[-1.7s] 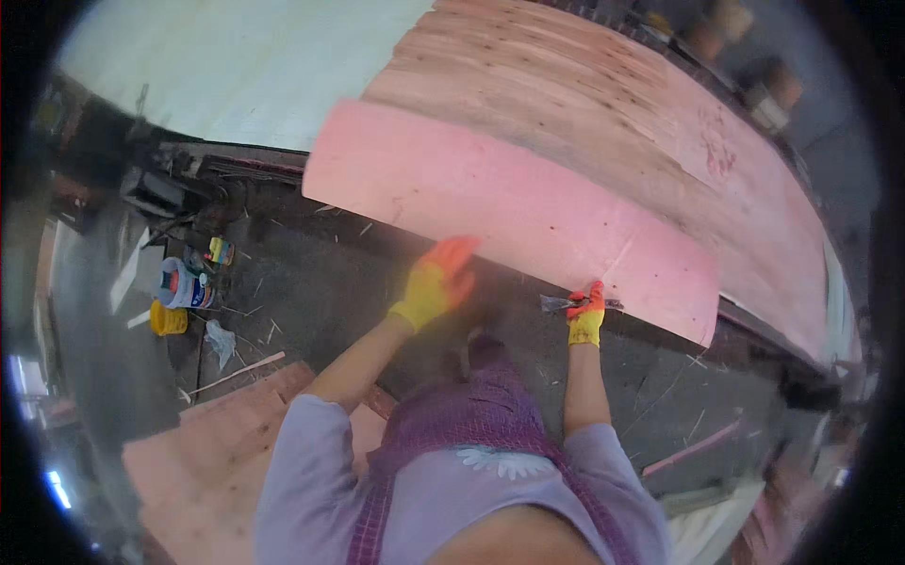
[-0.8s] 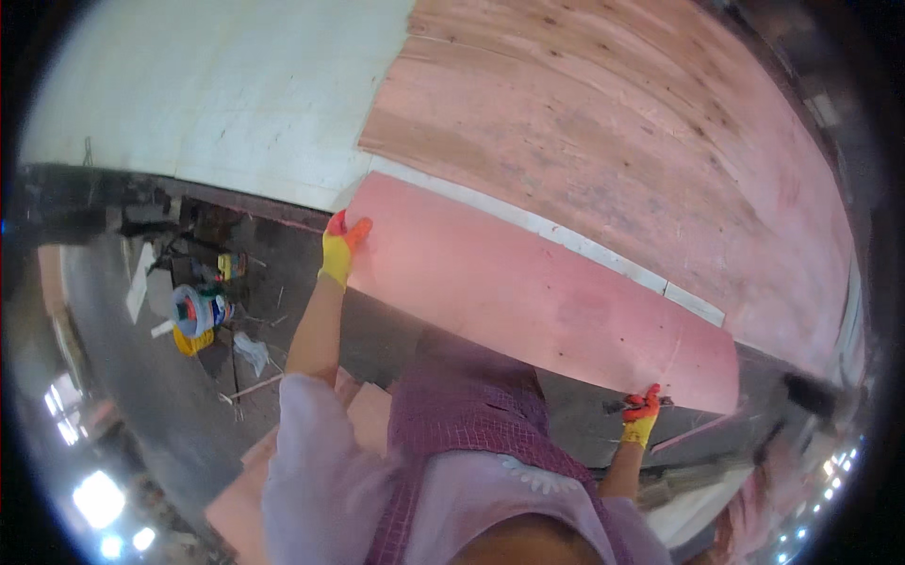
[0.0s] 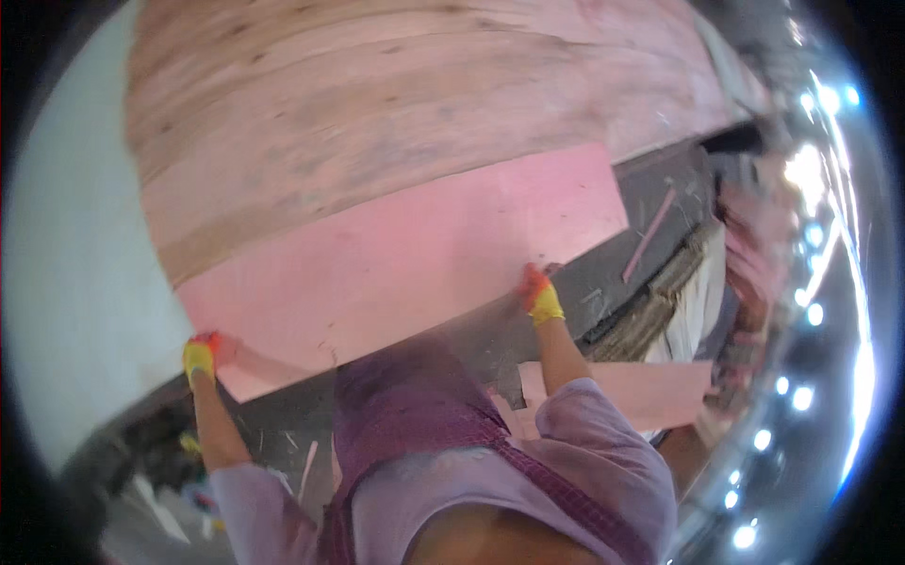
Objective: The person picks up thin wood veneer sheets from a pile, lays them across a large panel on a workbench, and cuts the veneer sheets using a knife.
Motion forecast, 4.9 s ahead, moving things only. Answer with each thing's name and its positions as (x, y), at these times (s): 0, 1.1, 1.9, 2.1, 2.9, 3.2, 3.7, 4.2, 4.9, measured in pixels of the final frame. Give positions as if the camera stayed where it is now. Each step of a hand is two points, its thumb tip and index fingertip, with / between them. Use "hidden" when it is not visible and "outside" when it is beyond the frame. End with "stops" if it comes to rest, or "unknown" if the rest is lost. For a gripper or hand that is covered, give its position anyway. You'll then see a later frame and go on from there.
knife with dark blade: (539, 277) (529, 290) (515, 282) (543, 306) (585, 188) (602, 185) (556, 204) (465, 255) (320, 336)
long pink veneer sheet: (410, 266) (437, 260) (457, 242) (482, 228) (495, 217) (502, 211) (485, 226) (439, 258) (380, 290)
left hand: (216, 334)/(208, 336) (214, 333)/(214, 339) (397, 236)/(426, 214) (414, 224)/(440, 212) (428, 218)/(447, 208) (432, 220)/(449, 207) (437, 219)/(455, 205) (368, 238)/(395, 232) (326, 274)/(349, 265)
right hand: (536, 271)/(532, 269) (519, 290)/(521, 281) (506, 281)/(505, 278) (542, 286)/(537, 290) (602, 183)/(596, 187) (602, 165)/(594, 171) (554, 188)/(548, 195) (473, 231)/(461, 241) (315, 313)/(319, 315)

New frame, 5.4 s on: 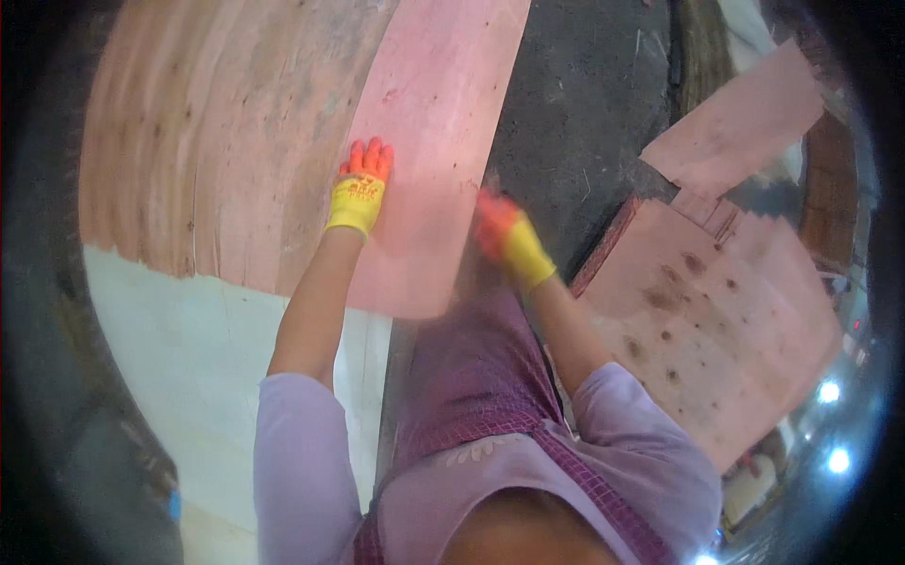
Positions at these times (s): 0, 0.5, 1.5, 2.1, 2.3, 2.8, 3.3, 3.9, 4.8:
knife with dark blade: (491, 215) (525, 117) (622, 152) (709, 291) (744, 299) (801, 227) (694, 73) (407, 96) (373, 121)
long pink veneer sheet: (431, 141) (443, 134) (593, 141) (693, 256) (742, 224) (796, 188) hidden hidden hidden
narrow pink veneer strip: hidden hidden outside outside outside outside outside (429, 51) (405, 69)
left hand: (367, 207)/(385, 147) (374, 217)/(392, 152) (380, 217)/(399, 154) (362, 176)/(352, 173) (385, 166)/(377, 173) (430, 148)/(431, 157) (576, 235)/(548, 239) (411, 261)/(389, 296) (398, 275)/(394, 287)
right hand: (485, 206)/(479, 220) (510, 119)/(508, 119) (628, 157)/(633, 152) (699, 289)/(704, 285) (739, 285)/(739, 285) (804, 235)/(804, 225) (702, 71)/(696, 73) (420, 98)/(396, 101) (385, 119)/(363, 124)

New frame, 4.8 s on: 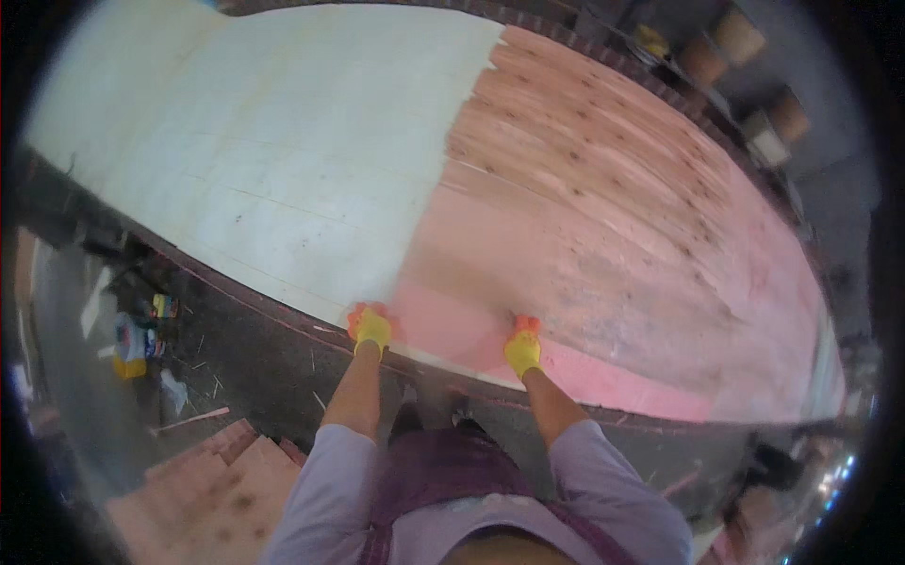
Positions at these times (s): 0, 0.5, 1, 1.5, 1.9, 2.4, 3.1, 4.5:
knife with dark blade: (519, 328) (544, 326) (306, 341) (235, 276) (225, 278) (221, 270) hidden (144, 539)
large knotty veneer sheet: (219, 508) (219, 508) (219, 508) (219, 508) (219, 508) (219, 508) (219, 508) outside
left hand: (392, 321)/(381, 314) (321, 396)/(307, 384) (249, 436)/(248, 434) (174, 290)/(177, 288) (159, 238)/(164, 241) (162, 213)/(172, 216) (179, 198)/(180, 207) (172, 539)/(188, 553)
right hand: (518, 337)/(518, 320) (545, 302)/(547, 302) (294, 317)/(296, 321) (232, 251)/(231, 259) (225, 263)/(221, 268) (224, 261)/(219, 264) (195, 400)/(203, 400) (150, 541)/(147, 540)

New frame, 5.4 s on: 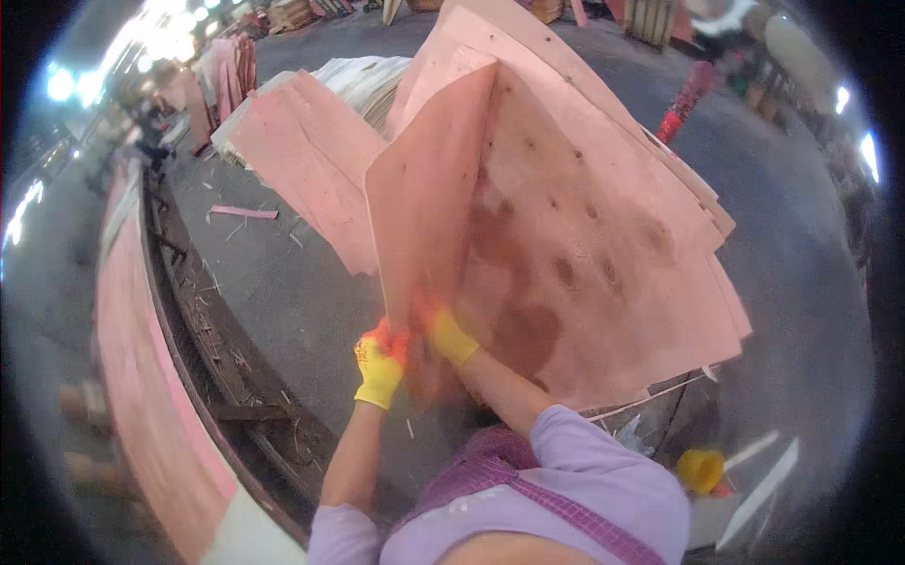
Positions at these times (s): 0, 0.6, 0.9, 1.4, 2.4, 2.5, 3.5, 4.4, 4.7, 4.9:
knife with dark blade: hidden hidden hidden (422, 379) (197, 492) outside outside (264, 553) stops
large knotty veneer sheet: (445, 212) (372, 223) (377, 210) (358, 244) outside outside outside outside outside outside
left hand: (403, 330)/(397, 325) (365, 355)/(354, 343) (365, 347)/(364, 343) (373, 405)/(368, 396) outside unknown
right hand: (414, 298)/(416, 286) (370, 347)/(369, 323) (370, 356)/(372, 325) (417, 397)/(409, 368) (169, 480)/(170, 481) outside outside (256, 556)/(260, 557) (266, 555)/(267, 553) (269, 560)/(271, 558)

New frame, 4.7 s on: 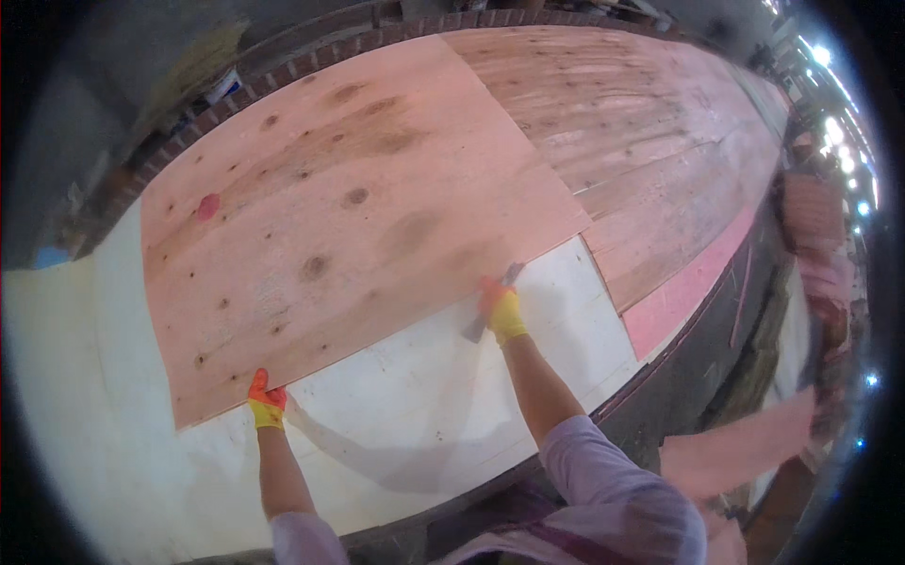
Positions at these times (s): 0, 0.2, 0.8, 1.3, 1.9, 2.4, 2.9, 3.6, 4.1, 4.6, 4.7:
knife with dark blade: (493, 301) (487, 299) (486, 287) (481, 291) (497, 290) (543, 396) outside outside hidden outside outside
large knotty veneer sheet: (346, 219) (343, 218) (350, 207) (338, 219) (299, 219) stops
left hand: (260, 372)/(261, 365) (253, 370)/(256, 365) (252, 377)/(265, 379) (300, 410)/(266, 394) (302, 370)/(272, 352) (282, 426)/(252, 403) (329, 482)/(317, 460) (441, 488)/(434, 474) (513, 507)/(509, 494) (627, 506)/(632, 492) (651, 523)/(655, 512)
right hand: (484, 280)/(488, 286) (473, 282)/(475, 287) (470, 274)/(468, 282) (476, 269)/(472, 274) (486, 261)/(486, 268) (527, 387)/(527, 388) outside outside unknown

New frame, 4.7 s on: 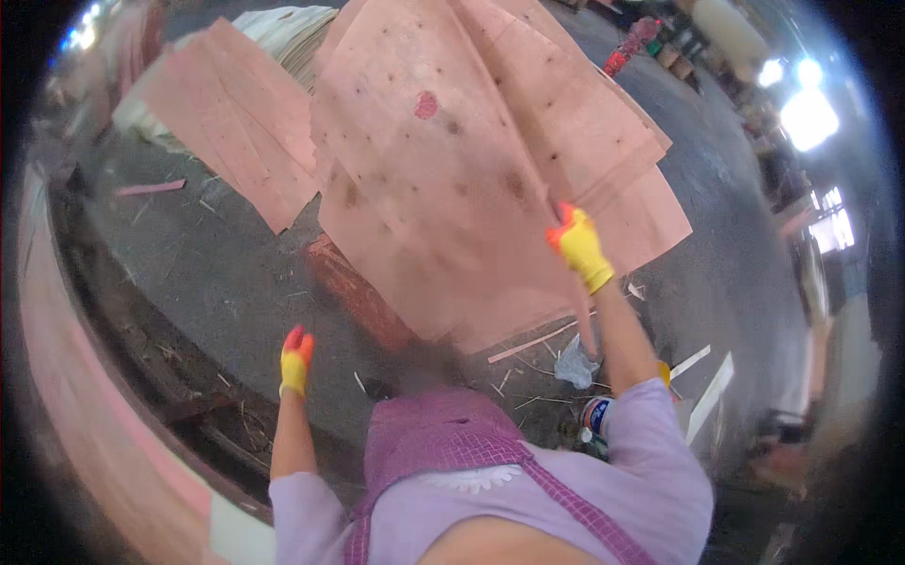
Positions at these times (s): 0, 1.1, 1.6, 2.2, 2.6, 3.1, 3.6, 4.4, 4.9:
knife with dark blade: (561, 223) (555, 397) (619, 398) (501, 491) (307, 488) (447, 517) (457, 546) (434, 503) (444, 525)
large knotty veneer sheet: (445, 177) (361, 280) (372, 265) (271, 526) (391, 554) (397, 534) (394, 534) (386, 520) (388, 517)
left hand: (311, 337)/(303, 327) (292, 334)/(286, 313) (339, 381)/(325, 364) outside (464, 564)/(455, 564) (468, 531)/(464, 529) outside (557, 552)/(556, 555) (561, 547)/(559, 551)
right hand: (557, 230)/(562, 208) (549, 408)/(519, 388) (611, 396)/(594, 383) (487, 483)/(465, 509) (322, 484)/(306, 489) (421, 528)/(425, 527) (423, 558)/(424, 552) (407, 523)/(406, 515) (419, 539)/(417, 535)

